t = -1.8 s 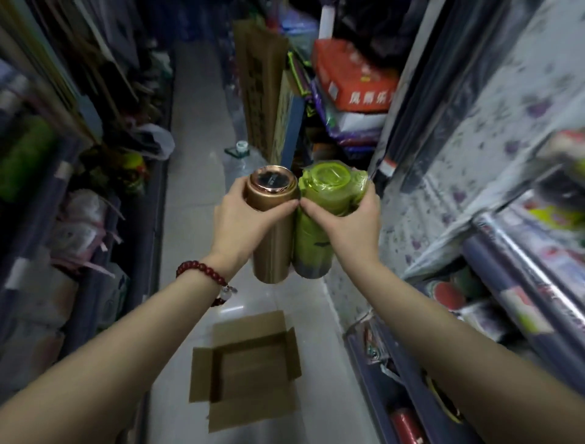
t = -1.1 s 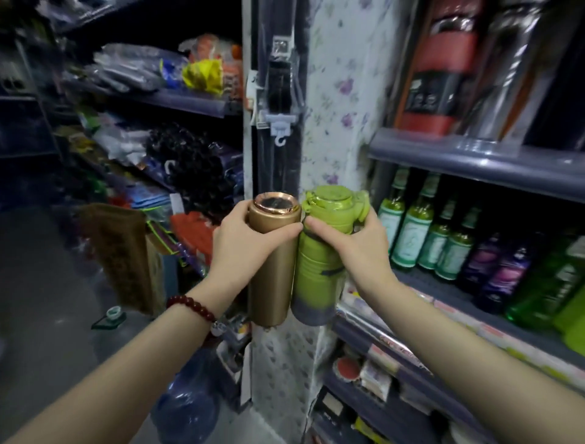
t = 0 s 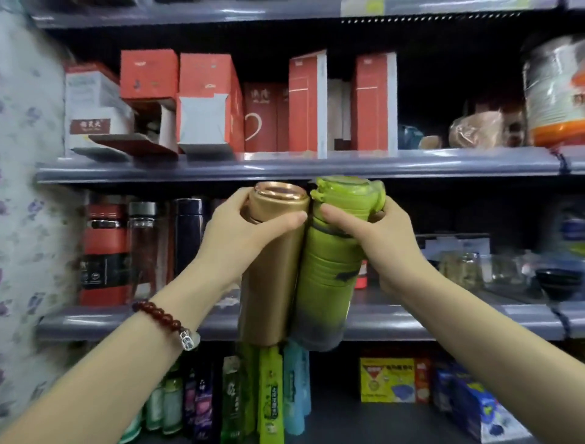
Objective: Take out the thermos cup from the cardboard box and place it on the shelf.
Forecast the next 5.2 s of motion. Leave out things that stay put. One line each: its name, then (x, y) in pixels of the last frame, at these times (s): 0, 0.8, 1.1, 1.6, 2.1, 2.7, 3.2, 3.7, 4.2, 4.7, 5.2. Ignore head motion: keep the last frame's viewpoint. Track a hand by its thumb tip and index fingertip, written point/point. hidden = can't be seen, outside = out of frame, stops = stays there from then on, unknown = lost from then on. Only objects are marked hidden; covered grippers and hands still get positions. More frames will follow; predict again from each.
gold thermos: (271, 265) (339, 241) (330, 249) (313, 253) (313, 253) (314, 252) (314, 252) (311, 252) (304, 252) (305, 251) (309, 251)
green sport bottle: (333, 264) (386, 244) (375, 244) (352, 248) (352, 248) (351, 248) (353, 247) (351, 247) (345, 246) (345, 245) (351, 243)
left hand: (305, 218)/(285, 197) (373, 223)/(351, 189) (362, 213)/(342, 201) (333, 203)/(316, 207) (328, 250)/(308, 226) (334, 286)/(302, 241) (325, 265)/(308, 248) (326, 283)/(304, 248) (321, 279)/(288, 244) (319, 283)/(294, 249) (320, 288)/(298, 256)
right hand: (320, 211)/(339, 193) (383, 216)/(405, 201) (369, 201)/(389, 200) (338, 198)/(365, 203) (346, 239)/(370, 228) (335, 278)/(353, 261) (335, 275)/(356, 260) (335, 288)/(354, 262) (325, 286)/(352, 255) (329, 284)/(345, 256) (335, 286)/(351, 255)

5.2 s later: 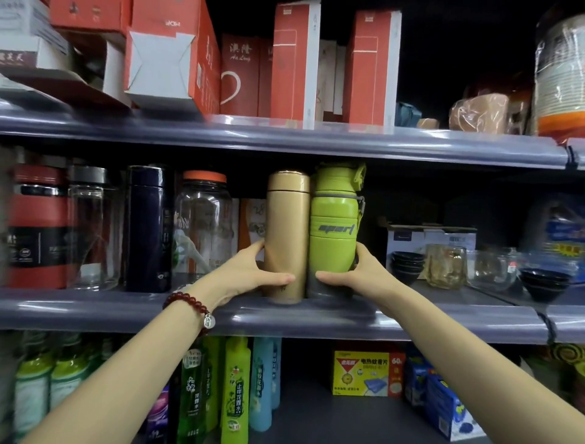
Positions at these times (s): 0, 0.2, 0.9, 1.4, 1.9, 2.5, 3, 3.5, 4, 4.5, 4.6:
navy blue thermos: (149, 229) (149, 229) (149, 227) (156, 228) (157, 229) (156, 229) (171, 228) stops
clear leaf-print bottle with orange lid: (203, 229) (203, 229) (195, 233) (198, 233) (203, 234) (205, 235) (223, 235) (222, 234) (210, 233) stops
left hand: (297, 279)/(275, 241) (258, 249)/(249, 231) (167, 252)/(137, 228) (170, 265)/(151, 234) (165, 272)/(152, 226) (162, 272)/(151, 232) (176, 277)/(168, 235) (173, 277)/(173, 248) (29, 217)/(30, 209) (34, 269)/(36, 241) (35, 269)/(49, 242)
right hand: (313, 277)/(333, 244) (312, 244)/(368, 215) (159, 249)/(231, 226) (154, 245)/(230, 225) (163, 255)/(235, 224) (169, 267)/(220, 237) (188, 273)/(230, 244) (174, 270)/(243, 237) (129, 251)/(174, 202) (41, 251)/(121, 230) (50, 257)/(120, 233)

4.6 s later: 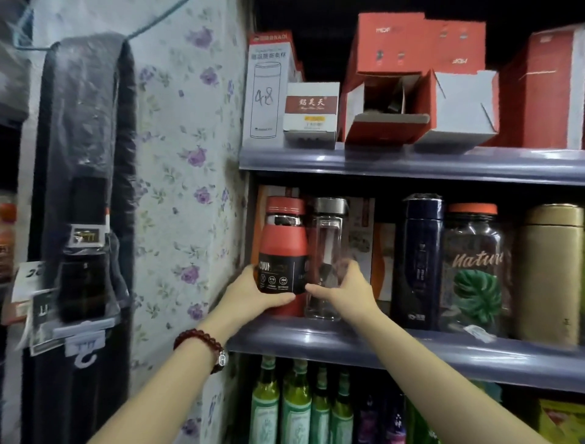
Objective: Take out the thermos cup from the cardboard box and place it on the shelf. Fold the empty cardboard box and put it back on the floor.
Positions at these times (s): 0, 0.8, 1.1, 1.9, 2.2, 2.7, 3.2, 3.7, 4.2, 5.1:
red thermos with black label: (282, 256) (281, 256) (282, 256) (289, 256) (310, 257) (310, 257) (311, 258) (314, 259) (314, 259) hidden
clear glass bottle with silver lid: (327, 258) (328, 258) (328, 258) (336, 258) (360, 259) (358, 260) (360, 261) (361, 261) (361, 261) hidden
left hand: (301, 298)/(275, 268) (290, 305)/(275, 269) (302, 297)/(276, 258) (300, 308)/(277, 261) (322, 309)/(296, 259) (328, 304)/(292, 256) (327, 310)/(299, 255) (302, 299)/(292, 273) (247, 436)/(232, 411) unknown
right hand: (304, 286)/(340, 261) (309, 286)/(339, 258) (309, 287)/(341, 259) (321, 293)/(347, 259) (341, 294)/(361, 269) (340, 296)/(365, 267) (349, 301)/(369, 274) (369, 302)/(369, 279) (319, 416)/(309, 395) unknown

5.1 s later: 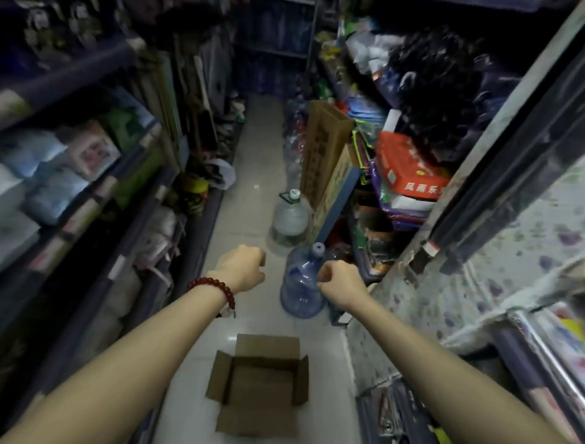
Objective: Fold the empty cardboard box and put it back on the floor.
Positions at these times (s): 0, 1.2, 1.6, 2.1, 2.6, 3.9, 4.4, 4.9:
left hand: (262, 272)/(263, 261) (232, 370)/(231, 360) (222, 371)/(211, 362) (253, 380)/(247, 368) (251, 384)/(248, 368) (241, 376)/(233, 362) (244, 378)/(240, 372) (239, 382)/(235, 374)
right hand: (322, 283)/(321, 285) (276, 376)/(280, 378) (280, 375)/(289, 359) (297, 366)/(311, 354) (285, 372)/(288, 357) (286, 379)/(291, 366) (283, 404)/(288, 379) (274, 426)/(278, 402)

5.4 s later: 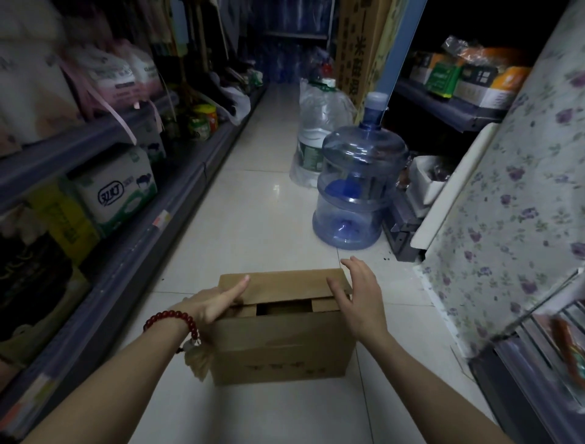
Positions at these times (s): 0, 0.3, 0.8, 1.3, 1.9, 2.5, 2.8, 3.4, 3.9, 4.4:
small brown cardboard box: (283, 320) (280, 319) (292, 301) (287, 1) hidden outside outside outside (254, 30) (254, 134)
left hand: (250, 271)/(243, 299) (255, 304)/(246, 293) (257, 290)/(252, 266) outside unknown
right hand: (331, 276)/(342, 259) (324, 287)/(335, 274) (328, 290)/(343, 264) outside/(393, 1) unknown

